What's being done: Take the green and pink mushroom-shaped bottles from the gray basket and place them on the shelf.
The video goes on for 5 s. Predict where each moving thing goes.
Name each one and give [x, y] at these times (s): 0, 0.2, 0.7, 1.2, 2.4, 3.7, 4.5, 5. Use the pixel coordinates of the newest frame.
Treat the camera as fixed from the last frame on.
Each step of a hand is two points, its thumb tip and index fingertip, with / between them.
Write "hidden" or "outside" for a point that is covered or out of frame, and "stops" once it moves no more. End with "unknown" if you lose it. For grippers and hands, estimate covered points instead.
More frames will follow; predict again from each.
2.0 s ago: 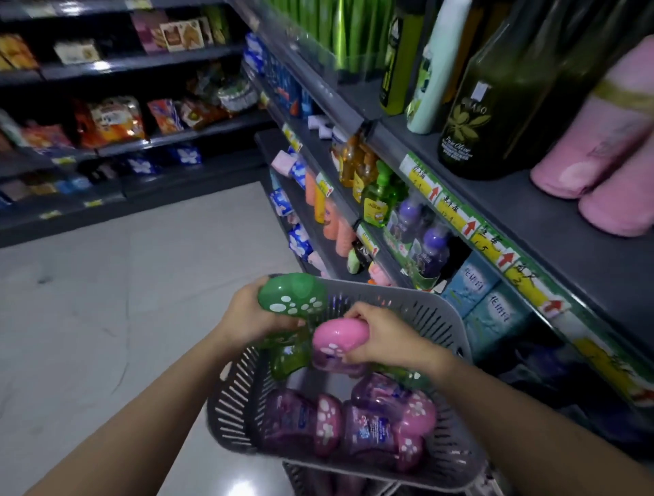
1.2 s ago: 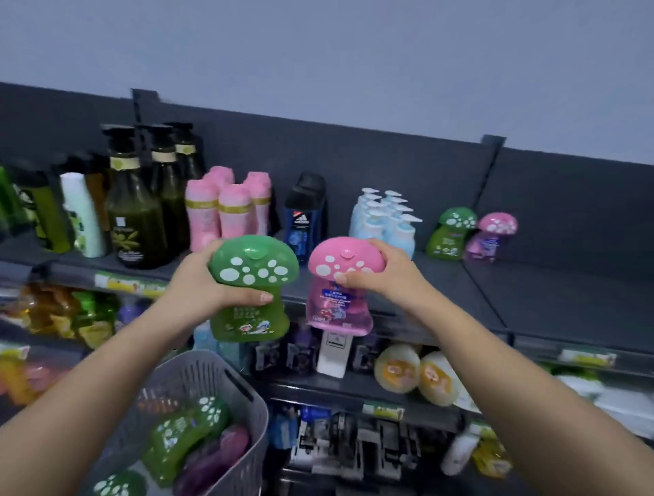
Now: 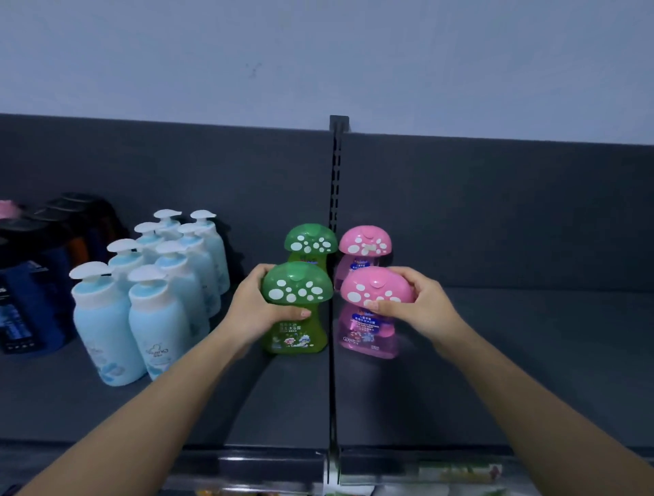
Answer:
green mushroom-shaped bottle: [296, 307] [301, 289] [305, 277] stops
pink mushroom-shaped bottle: [373, 311] [368, 295] [365, 283] [365, 281] [369, 269] stops
left hand: [313, 321]/[290, 278] [316, 305]/[296, 264] [317, 289]/[301, 251] [316, 293]/[304, 254] [156, 328]/[138, 250] outside outside outside
right hand: [368, 307]/[377, 274] [366, 289]/[372, 258] [368, 281]/[370, 246] [367, 278]/[370, 242] [223, 289]/[196, 241] outside outside outside

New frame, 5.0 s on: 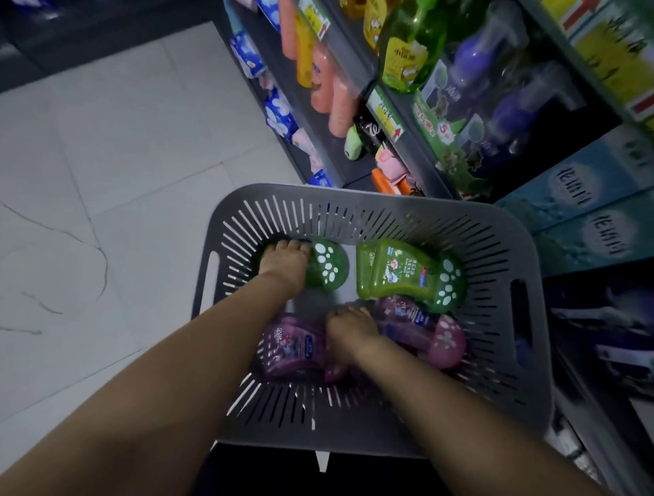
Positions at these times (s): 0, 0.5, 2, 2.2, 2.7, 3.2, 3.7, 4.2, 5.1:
pink mushroom-shaped bottle: [298, 350] [290, 336] outside hidden hidden hidden outside outside outside
left hand: [303, 268]/[305, 240] [315, 280]/[295, 260] unknown
right hand: [320, 349]/[330, 315] [292, 348]/[301, 304] unknown

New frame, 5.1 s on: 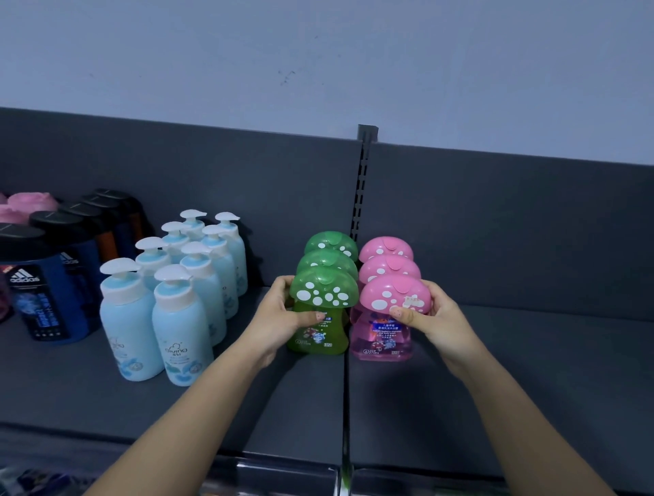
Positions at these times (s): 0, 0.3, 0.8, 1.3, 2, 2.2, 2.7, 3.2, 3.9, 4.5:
pink mushroom-shaped bottle: [388, 316] [389, 317] [394, 297] stops
left hand: [324, 321]/[310, 288] [327, 323]/[310, 287] [256, 321]/[246, 265] outside outside outside outside outside outside outside
right hand: [390, 311]/[400, 284] [389, 310]/[410, 280] [315, 298]/[327, 256] outside outside outside outside outside outside outside

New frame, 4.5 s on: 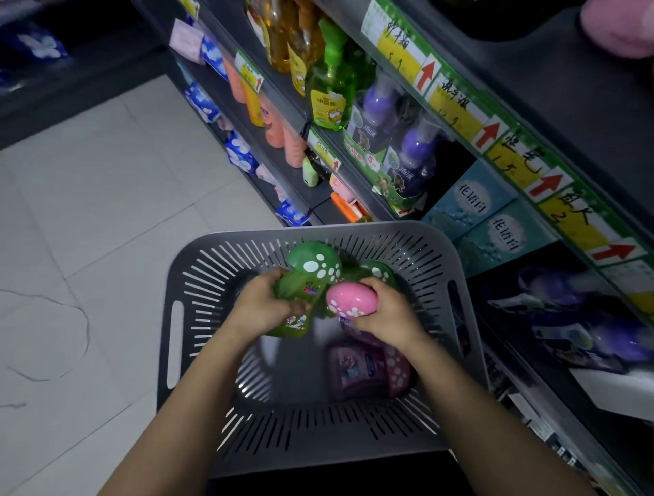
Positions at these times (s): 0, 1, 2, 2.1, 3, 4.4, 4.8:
green mushroom-shaped bottle: [304, 286] [279, 246] outside outside outside outside outside
pink mushroom-shaped bottle: [353, 307] [520, 271] hidden hidden hidden hidden hidden
left hand: [310, 310]/[300, 279] [374, 427]/[323, 289] unknown
right hand: [349, 321]/[358, 280] [494, 318]/[521, 262] unknown

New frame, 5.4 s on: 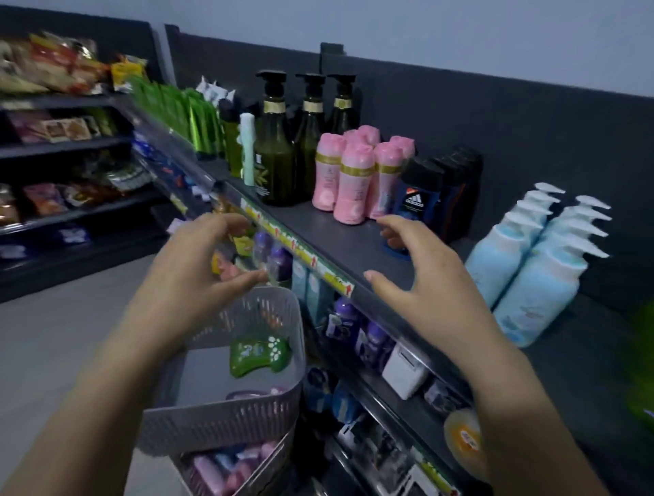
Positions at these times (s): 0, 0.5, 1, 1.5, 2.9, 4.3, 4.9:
green mushroom-shaped bottle: [260, 355] [260, 355] [260, 355] [262, 349] [194, 341] [190, 266] [620, 437]
pink mushroom-shaped bottle: [255, 394] [255, 394] [255, 394] [256, 410] [231, 358] [265, 297] outside
left hand: [268, 275]/[255, 223] [163, 337]/[159, 305] [231, 343]/[225, 323] [255, 355]/[260, 335] [204, 347]/[203, 337] [207, 286]/[219, 254] outside/[609, 382]
right hand: [363, 268]/[370, 211] [212, 311]/[219, 281] [250, 349]/[255, 339] [267, 397]/[277, 386] [223, 366]/[234, 345] [265, 292]/[306, 259] outside

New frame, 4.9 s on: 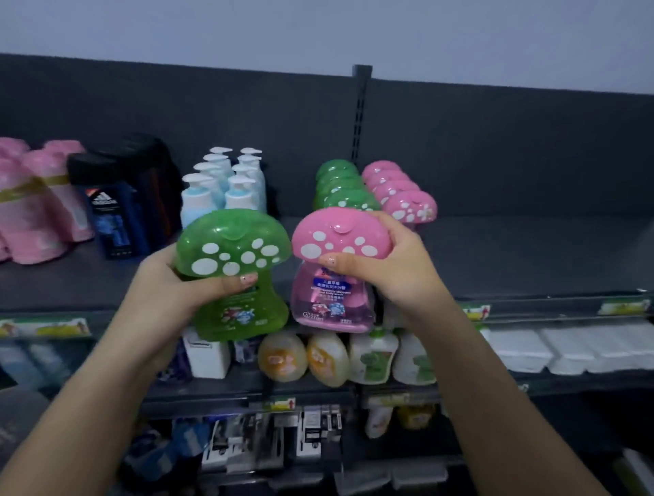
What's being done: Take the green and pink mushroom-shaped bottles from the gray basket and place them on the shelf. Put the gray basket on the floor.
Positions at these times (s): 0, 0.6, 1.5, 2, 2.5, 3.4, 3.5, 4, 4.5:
green mushroom-shaped bottle: [235, 273] [363, 240] [367, 239] [368, 239] [366, 239] hidden hidden hidden hidden
pink mushroom-shaped bottle: [337, 269] [429, 237] [430, 237] [433, 236] [423, 245] hidden hidden hidden hidden
gray slotted plastic basket: [18, 424] [18, 424] [18, 424] [18, 424] [18, 424] [18, 424] [18, 424] [18, 424] outside
left hand: [260, 298]/[251, 251] [372, 248]/[345, 218] [371, 246]/[345, 217] [372, 250]/[346, 219] [333, 235]/[306, 188] outside outside outside outside
right hand: [321, 265]/[343, 222] [419, 241]/[423, 211] [425, 237]/[427, 212] [430, 233]/[426, 211] [370, 218]/[370, 186] outside outside outside outside

